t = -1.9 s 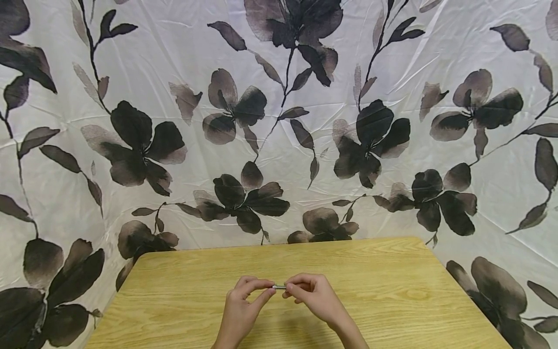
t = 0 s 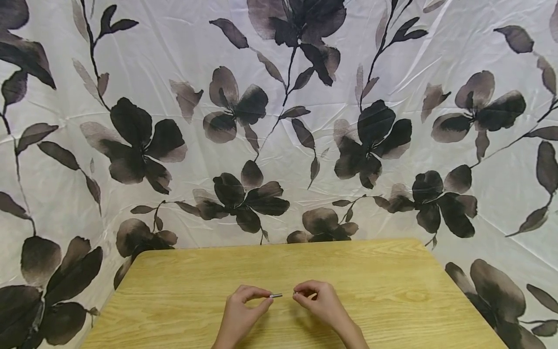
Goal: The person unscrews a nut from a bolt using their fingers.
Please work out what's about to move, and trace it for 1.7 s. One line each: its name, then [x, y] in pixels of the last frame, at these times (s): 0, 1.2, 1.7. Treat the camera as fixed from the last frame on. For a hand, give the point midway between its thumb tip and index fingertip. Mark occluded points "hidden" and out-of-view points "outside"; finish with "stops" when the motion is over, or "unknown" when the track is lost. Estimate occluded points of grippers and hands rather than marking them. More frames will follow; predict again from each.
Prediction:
small silver bolt: [276, 296] [279, 309] [278, 313]
small silver nut: [295, 294] [291, 309] [289, 313]
left hand: [266, 294] [270, 307] [268, 314]
right hand: [285, 290] [282, 304] [279, 309]

